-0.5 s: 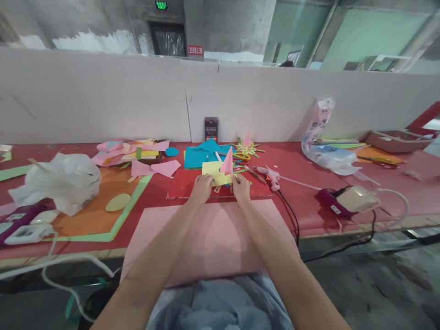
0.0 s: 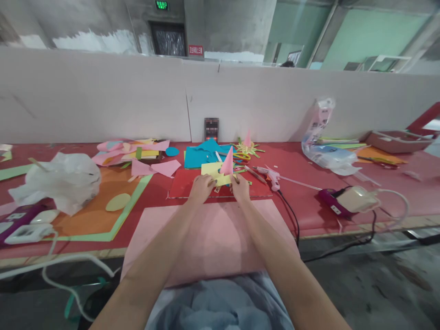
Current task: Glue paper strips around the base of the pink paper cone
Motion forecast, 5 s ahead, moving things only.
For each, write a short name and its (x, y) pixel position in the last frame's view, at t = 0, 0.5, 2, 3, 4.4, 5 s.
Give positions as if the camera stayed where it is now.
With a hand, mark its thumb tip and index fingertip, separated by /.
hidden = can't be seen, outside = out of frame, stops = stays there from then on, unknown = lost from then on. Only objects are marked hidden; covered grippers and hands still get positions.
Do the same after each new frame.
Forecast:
yellow paper sheet with cutouts: (214, 172) (214, 172) (215, 174) (213, 172) (216, 161) (219, 158)
right hand: (231, 176)/(231, 181) (232, 175)/(231, 181) (231, 175)/(231, 179) (229, 173)/(226, 175) (221, 178)/(220, 186) (228, 174)/(226, 178)

